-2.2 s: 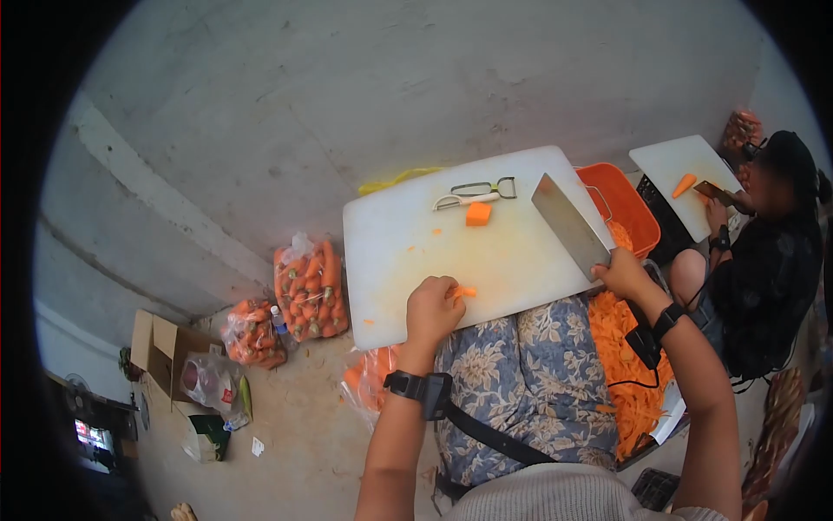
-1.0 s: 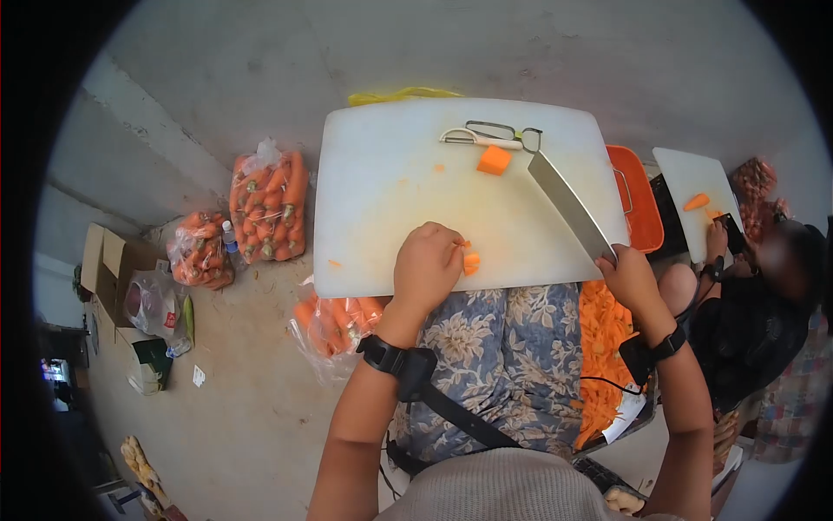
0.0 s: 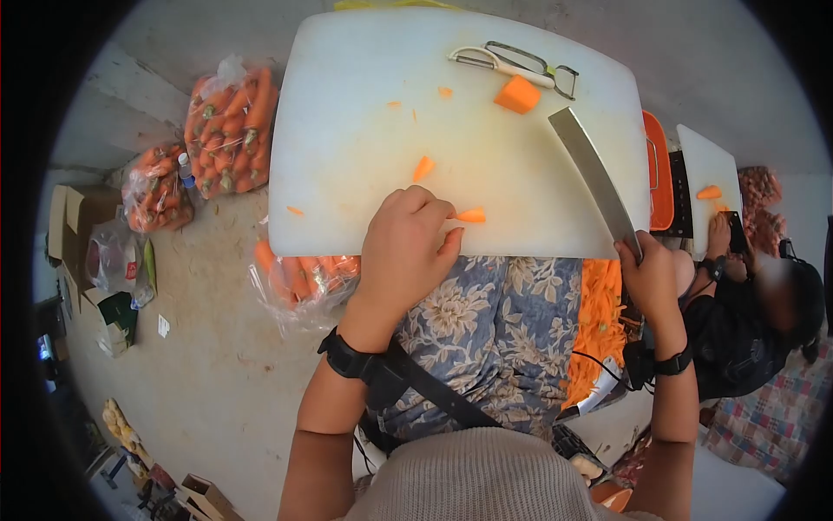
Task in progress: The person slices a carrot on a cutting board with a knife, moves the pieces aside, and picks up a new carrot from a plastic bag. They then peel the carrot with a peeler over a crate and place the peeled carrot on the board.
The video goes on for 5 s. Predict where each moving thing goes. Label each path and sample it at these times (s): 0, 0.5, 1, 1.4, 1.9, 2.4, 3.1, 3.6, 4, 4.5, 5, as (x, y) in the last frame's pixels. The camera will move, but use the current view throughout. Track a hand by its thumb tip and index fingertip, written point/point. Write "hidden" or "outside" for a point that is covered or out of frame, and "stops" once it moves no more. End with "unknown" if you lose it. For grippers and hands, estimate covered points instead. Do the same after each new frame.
steel cleaver: (596, 177) (596, 176) (594, 175) (517, 209) (487, 249) (468, 225) (482, 220) (460, 219) (465, 213) (465, 208) (456, 222)
small stack of carrot slices: (470, 216) (471, 217) (485, 221) (488, 222) (487, 217) (466, 208) (478, 220) (467, 212) (478, 221) (476, 219) (472, 216)
left hand: (450, 234)/(447, 220) (451, 233)/(451, 220) (470, 229)/(474, 216) (479, 242)/(482, 229) (468, 251)/(475, 236) (469, 244)/(474, 231) (470, 241)/(475, 227) (465, 246)/(474, 229) (467, 243)/(475, 228) (467, 247)/(475, 230) (464, 249)/(470, 232)
right hand: (620, 243)/(633, 252) (621, 241)/(634, 251) (620, 241)/(633, 251) (599, 276)/(602, 262) (590, 295)/(583, 270) (568, 271)/(558, 248) (567, 272)/(567, 258) (555, 276)/(553, 259) (550, 270)/(553, 259) (547, 270)/(552, 261) (548, 277)/(552, 264)

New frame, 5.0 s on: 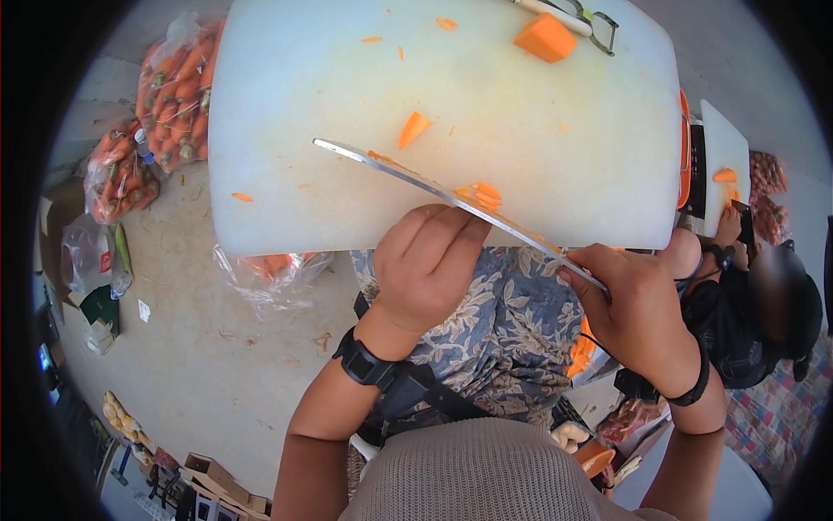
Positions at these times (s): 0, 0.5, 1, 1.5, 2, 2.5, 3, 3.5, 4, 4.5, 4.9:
steel cleaver: (456, 199) (461, 168) (492, 206) (614, 191) (717, 189) (541, 195) (505, 188) (487, 202) (459, 196) (442, 193) (462, 196)
small stack of carrot slices: (482, 197) (497, 189) (508, 196) hidden hidden hidden hidden hidden hidden hidden hidden
small carrot wedge: (414, 129) (414, 129) (414, 129) (414, 129) (440, 139) (490, 203) (499, 194) (498, 190) (481, 183) (485, 185) (488, 187)
left hand: (467, 238)/(477, 217) (474, 220)/(480, 215) (349, 201)/(341, 183) (362, 208)/(355, 190) (435, 156)/(436, 136) (465, 215)/(484, 206) (490, 217)/(498, 203) (470, 224)/(478, 207) stops
right hand: (573, 280)/(579, 264) (562, 262)/(578, 255) (580, 295)/(589, 286) (634, 273)/(636, 267) (697, 244)/(689, 259) (607, 275)/(619, 274) (584, 273)/(594, 264) (589, 282)/(597, 269) (582, 273)/(581, 253) (579, 264)/(574, 244) (585, 274)/(583, 254)

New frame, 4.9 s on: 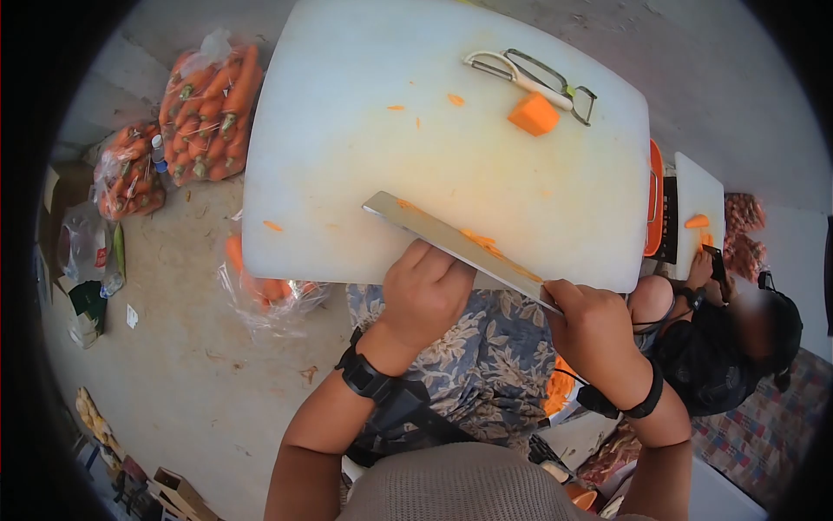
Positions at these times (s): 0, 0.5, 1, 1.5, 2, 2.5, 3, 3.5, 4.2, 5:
steel cleaver: (458, 246) (461, 249) (426, 218) (456, 237) (442, 200) (512, 200) (353, 196) (506, 197) (678, 239) (647, 223)
small carrot wedge: (479, 240) (480, 242) (460, 229) (477, 240) (471, 227) (465, 214) (465, 214) hidden hidden hidden
left hand: (463, 269)/(472, 255) (460, 270)/(469, 257) (469, 265)/(472, 254) (466, 263)/(469, 258) (474, 260)/(476, 255) (406, 250)/(408, 226) (265, 336)/(253, 321) (355, 335)/(355, 321) (357, 333)/(355, 320) (557, 151)/(564, 113)
right hand: (556, 311)/(554, 295) (557, 318)/(562, 305) (519, 286)/(528, 277) (539, 307)/(549, 299) (514, 277)/(534, 282) (540, 306)/(546, 302) (383, 272)/(386, 268) (506, 266)/(502, 263) (659, 276)/(656, 276) (633, 273)/(632, 277)

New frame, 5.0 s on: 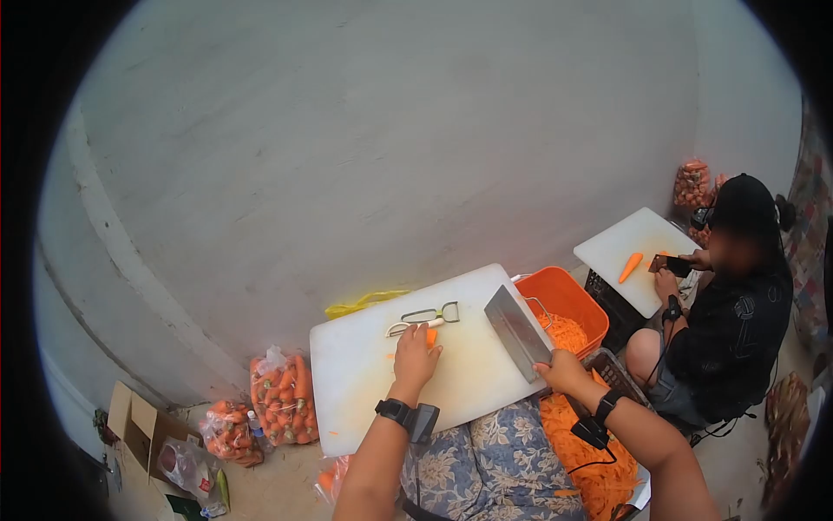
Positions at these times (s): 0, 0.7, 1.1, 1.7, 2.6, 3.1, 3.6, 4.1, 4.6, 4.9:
steel cleaver: (518, 335) (511, 334) (473, 369) (426, 403) (438, 434) (444, 435) (435, 433) (410, 431) (419, 435) (401, 429)
thick carrot chunk: (429, 337) (420, 410) (417, 412) (433, 417) (442, 416) (442, 415) (435, 412) (435, 403) (438, 412) (433, 404)
left hand: (437, 348)/(426, 330) (421, 421)/(414, 405) (420, 426)/(403, 414) (427, 426)/(417, 411) (436, 447)/(434, 436) (431, 452)/(428, 437) (422, 443)/(421, 433) stops
right hand: (535, 366)/(549, 367) (532, 368)/(546, 367) (515, 391)/(527, 385) (482, 412)/(468, 398) (496, 423)/(466, 403) (497, 422)/(468, 402) (492, 418)/(465, 402) (473, 413)/(448, 400) (480, 414)/(454, 399) (461, 413)/(442, 400)

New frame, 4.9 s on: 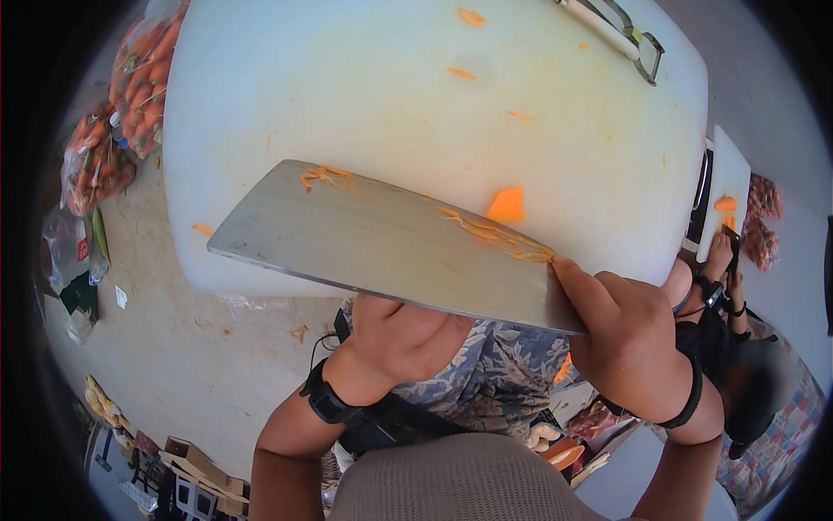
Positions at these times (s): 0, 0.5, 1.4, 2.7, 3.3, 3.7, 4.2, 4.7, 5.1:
steel cleaver: (404, 246) (440, 292) (402, 254) (392, 257) (421, 293) (423, 291) (405, 272) (402, 227) (398, 256)
thick carrot chunk: (505, 208) (501, 232) (504, 221) (512, 223) (509, 225) (507, 226) (505, 228) (509, 242) (511, 227)
left hand: (446, 306)/(468, 291) (455, 321)/(471, 297) (450, 302)/(467, 288) (452, 291)/(468, 278) unknown
right hand: (580, 316)/(567, 262) (614, 362)/(601, 303) (597, 326)/(571, 267) (587, 313)/(558, 262) (623, 366)/(596, 300) (607, 349)/(597, 302) (608, 344)/(578, 285) (565, 294)/(564, 288) (578, 323)/(562, 288)

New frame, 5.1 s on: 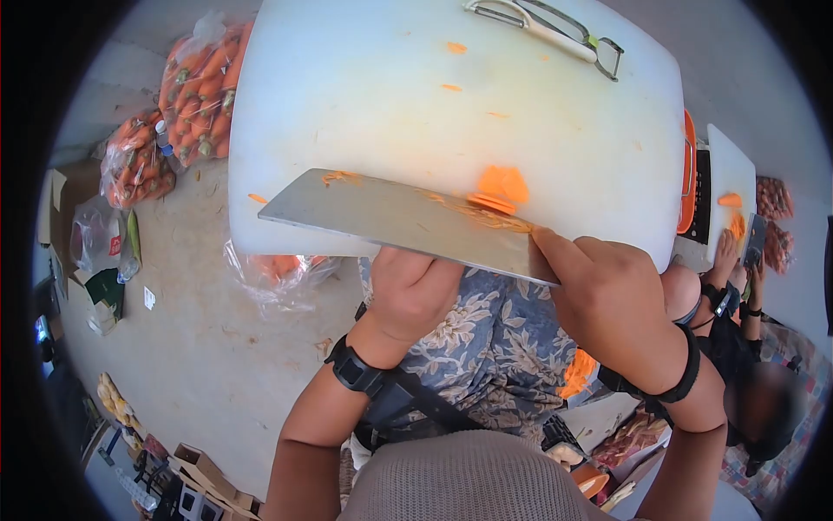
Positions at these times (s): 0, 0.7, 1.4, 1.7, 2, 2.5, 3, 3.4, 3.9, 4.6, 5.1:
steel cleaver: (410, 221) (434, 249) (409, 239) (422, 251) (423, 260) (417, 255) (399, 225) (447, 200) (613, 199) (618, 184) (600, 180)
thick carrot chunk: (497, 195) (494, 207) (494, 206) (495, 208) (497, 213) (497, 212) (492, 190) (499, 193) (495, 204) stops
left hand: (452, 246)/(467, 235) (450, 267)/(461, 253) (450, 262)/(462, 244) (450, 269)/(458, 252) (454, 283)/(456, 257) (460, 281)/(459, 253) (454, 253)/(466, 233) (470, 249)/(477, 230) (468, 244)/(469, 219) (473, 244)/(474, 218) (480, 246)/(470, 219)
right hand: (567, 281)/(545, 243) (589, 296)/(571, 249) (573, 293)/(543, 237) (586, 304)/(565, 252) (589, 305)/(564, 250) (586, 297)/(558, 243) (529, 257)/(536, 250) (571, 285)/(565, 254) (635, 278)/(630, 270) (618, 242)/(610, 227) (603, 232)/(592, 219)

